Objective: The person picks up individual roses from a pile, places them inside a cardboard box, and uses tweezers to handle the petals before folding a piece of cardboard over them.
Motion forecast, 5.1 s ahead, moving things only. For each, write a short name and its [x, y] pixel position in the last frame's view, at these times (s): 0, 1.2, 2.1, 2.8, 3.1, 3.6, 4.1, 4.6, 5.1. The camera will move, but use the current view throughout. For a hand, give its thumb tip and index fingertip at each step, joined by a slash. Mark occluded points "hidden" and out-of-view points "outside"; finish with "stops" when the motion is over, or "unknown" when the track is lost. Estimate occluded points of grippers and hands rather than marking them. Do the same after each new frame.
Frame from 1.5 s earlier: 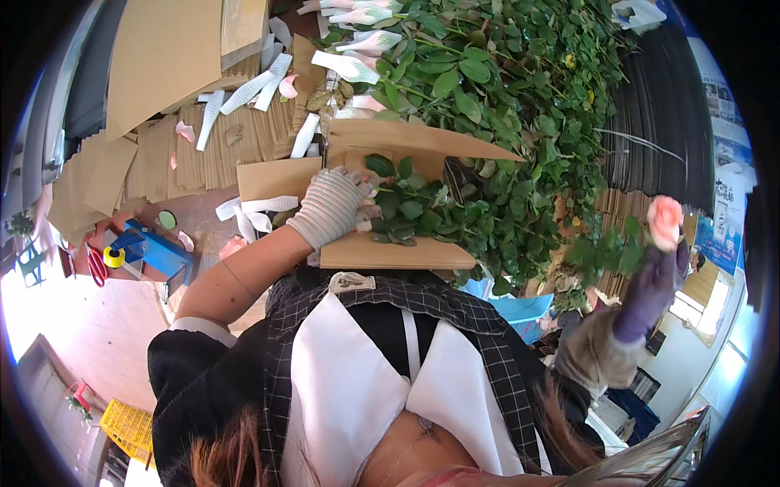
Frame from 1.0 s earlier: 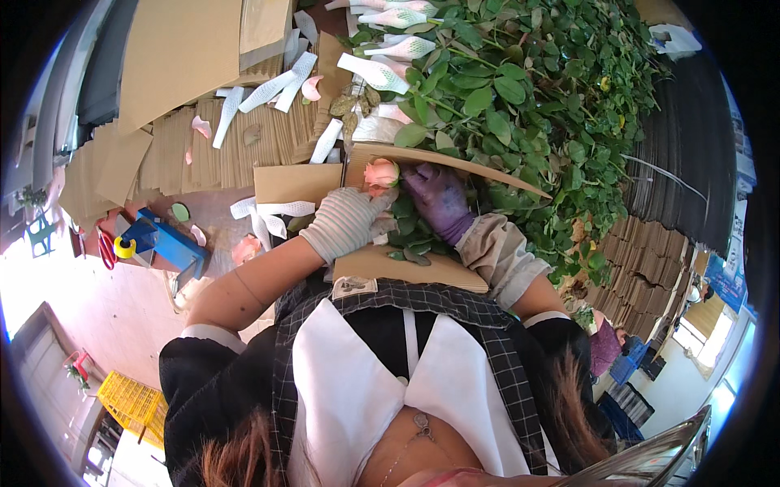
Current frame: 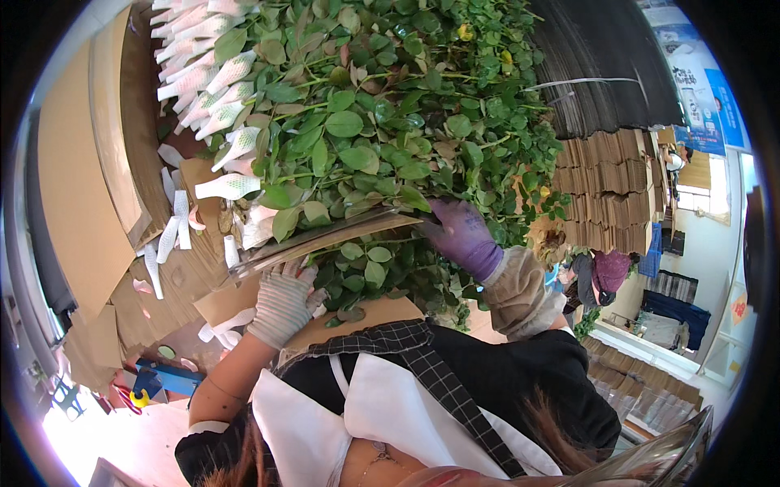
open pink rose with leafy stem: hidden hidden [379, 290] [379, 290] [520, 269] [641, 344] [567, 364] [563, 359] [557, 363]
left hand: [321, 296]/[310, 269] [315, 286]/[307, 257] [317, 295]/[307, 258] [317, 287]/[311, 249] [310, 283]/[312, 249] [312, 284]/[307, 248] [309, 284]/[303, 247] [312, 285]/[307, 248] [309, 287]/[310, 255]
right hand: [424, 221]/[427, 208] [498, 145]/[506, 129] [459, 235]/[452, 225] [415, 260]/[407, 252] [501, 235]/[517, 224] [639, 326]/[643, 312] [527, 339]/[555, 318] [528, 332]/[548, 304] [543, 357]/[549, 347]

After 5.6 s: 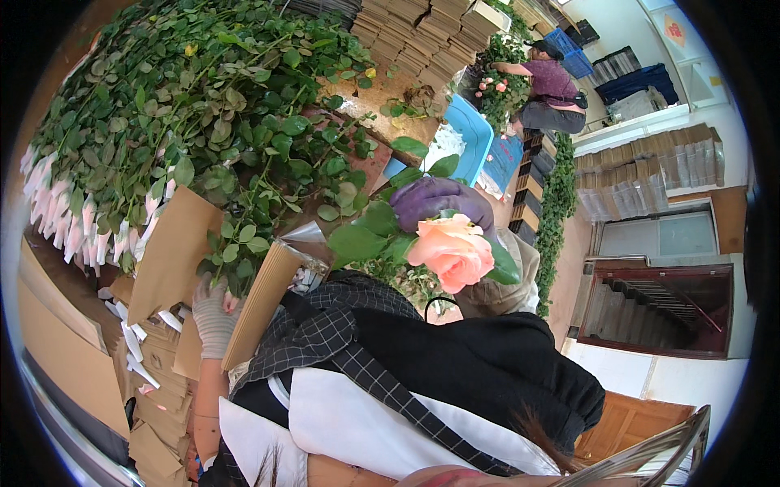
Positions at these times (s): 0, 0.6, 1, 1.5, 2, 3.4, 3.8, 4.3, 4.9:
open pink rose with leafy stem: [448, 250] [504, 78] [234, 304] [237, 304] [237, 306] hidden hidden hidden hidden
pink rosebud with leafy stem: hidden hidden hidden hidden hidden hidden hidden [114, 206] [78, 176]
white mesh sleeve: hidden hidden hidden hidden hidden hidden hidden [108, 221] [75, 182]
left hand: [237, 297]/[223, 276] [236, 290]/[216, 266] [231, 295]/[219, 265] [239, 310]/[235, 299] [243, 309]/[241, 302] [241, 299]/[221, 291] [244, 303]/[225, 292] stops
right hand: [445, 255]/[408, 219] [516, 101]/[488, 83] [262, 259]/[250, 264] [273, 272]/[274, 268] [260, 276]/[261, 273] [227, 246]/[219, 242] [242, 168]/[228, 155] [137, 148]/[121, 155] [169, 180]/[156, 180]

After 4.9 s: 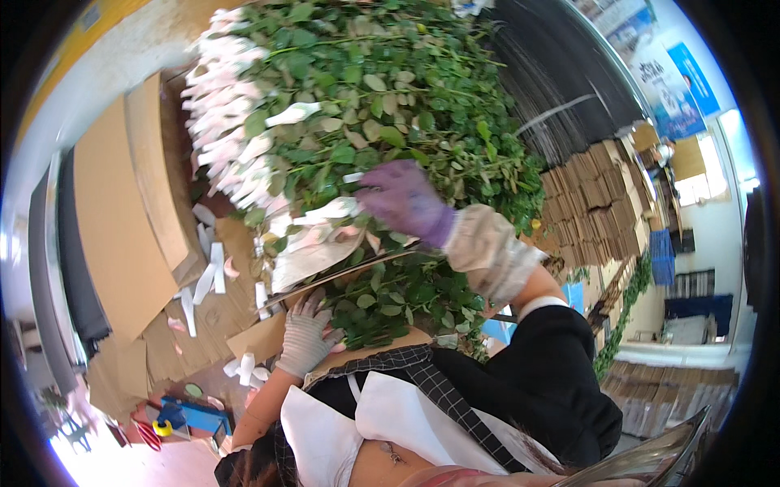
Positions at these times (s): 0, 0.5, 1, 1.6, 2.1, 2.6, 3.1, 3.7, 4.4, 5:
pink rosebud with leafy stem: [299, 113] [299, 113] [299, 113] [299, 113] [299, 113] [299, 113] [637, 44] [419, 97] [440, 359] [378, 391]
rose in white mesh sleeve: [361, 178] [544, 112] [639, 258] [337, 19] [337, 19] [337, 19] [337, 19] [337, 19] hidden hidden
pair of roses in white mesh sleeves: hidden hidden hidden [283, 178] [314, 149] hidden hidden hidden hidden hidden
white mesh sleeve: [292, 114] [292, 114] [292, 114] [292, 114] [292, 114] [292, 114] [644, 38] [409, 100] [437, 377] [337, 433]
left hand: [339, 334]/[328, 314] [338, 334]/[326, 314] [337, 327]/[329, 302] [331, 343]/[327, 325] [324, 339]/[323, 325] [321, 340]/[319, 327] [316, 346]/[314, 333] [308, 350]/[307, 335] [453, 352]/[451, 301] [219, 388]/[338, 325]
right hand: [370, 203]/[359, 191] [521, 143]/[528, 121] [619, 232]/[646, 194] [315, 168]/[319, 150] [351, 162]/[347, 142] [318, 115]/[306, 100] [587, 47]/[588, 41] [446, 107]/[436, 76] [426, 351]/[423, 314] [451, 315]/[430, 299]

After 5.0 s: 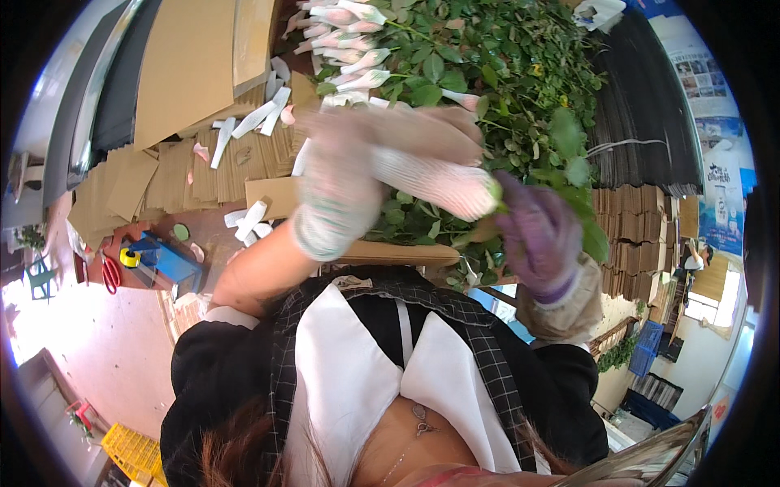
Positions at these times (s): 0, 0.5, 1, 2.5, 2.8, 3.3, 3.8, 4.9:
pink rosebud with leafy stem: [463, 192] [377, 175] [368, 194] [374, 187] [356, 188] stops
left hand: [280, 117]/[427, 140] [377, 212]/[373, 188] [372, 237]/[368, 208] [374, 195]/[368, 191] [337, 227]/[329, 226] [262, 318]/[253, 313] [363, 202]/[358, 205] [286, 221]/[284, 211]
right hand: [507, 216]/[507, 174] [418, 194]/[398, 171] [407, 210]/[394, 193] [393, 193]/[379, 175] [394, 194]/[379, 175] [396, 194]/[381, 178] [389, 191]/[389, 184] [378, 209]/[369, 191]

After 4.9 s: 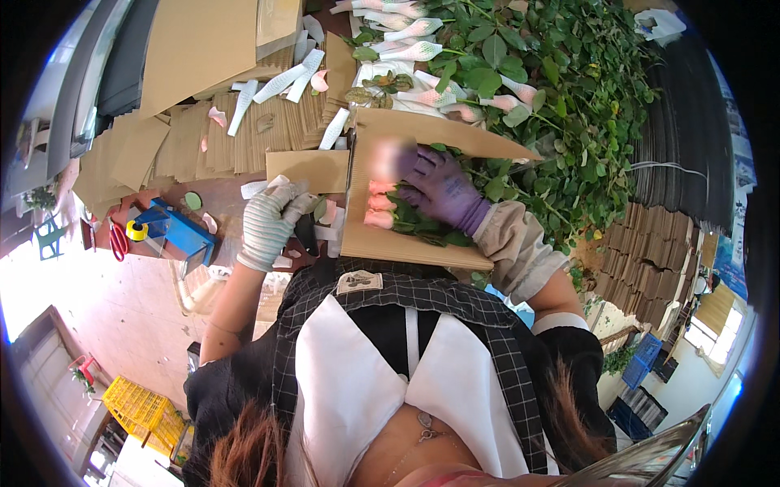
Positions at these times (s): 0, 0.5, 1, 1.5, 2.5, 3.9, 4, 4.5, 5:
large corrugated cardboard sheet: [201, 46] [201, 46] [201, 46] [201, 46] [145, 2] [516, 120] [466, 119] [471, 101] [454, 111]
small cardboard strip: [306, 169] [306, 169] [306, 169] [306, 169] [306, 169] [306, 169] [306, 169] [306, 169] [263, 116]
left hand: [306, 200]/[305, 188] [366, 221]/[376, 214] [379, 230]/[379, 225] [390, 162]/[372, 169] [109, 103]/[114, 103] [386, 140]/[397, 128] [375, 181]/[377, 176] [356, 206]/[345, 186] [257, 132]/[269, 135]
right hand: [407, 193]/[400, 172] [404, 210]/[419, 201] [394, 208]/[406, 207] [415, 176]/[417, 167] [449, 225]/[442, 201] [554, 239]/[599, 212] [575, 217]/[629, 219] [399, 218]/[389, 183] [407, 216]/[403, 177]

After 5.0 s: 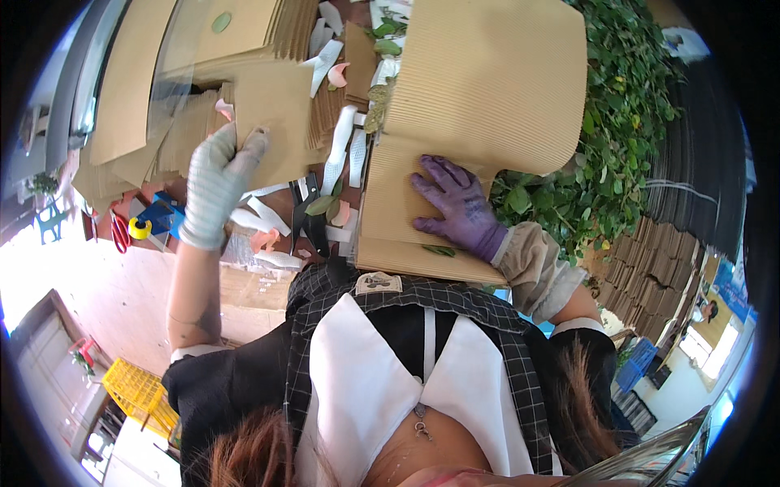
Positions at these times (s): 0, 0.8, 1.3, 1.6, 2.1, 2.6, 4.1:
large corrugated cardboard sheet: [475, 116] [458, 81] [424, 48] [421, 54] [428, 50] [429, 54] [452, 76]
coral pink rose with leafy stem: hidden hidden hidden hidden [571, 62] [569, 95] [575, 264]
white mesh sleeve: hidden hidden hidden hidden [568, 58] [565, 89] [574, 276]
left hand: [266, 135]/[278, 138] [410, 228]/[428, 171] [397, 230]/[412, 175] [398, 234]/[412, 179] [399, 230]/[416, 172] [396, 232]/[416, 175] [400, 228]/[425, 176]
right hand: [420, 222]/[418, 181] [408, 227]/[408, 179] [584, 125]/[585, 107] [548, 132]/[549, 112] [559, 141]/[569, 118] [584, 112]/[582, 100] [563, 244]/[578, 223]

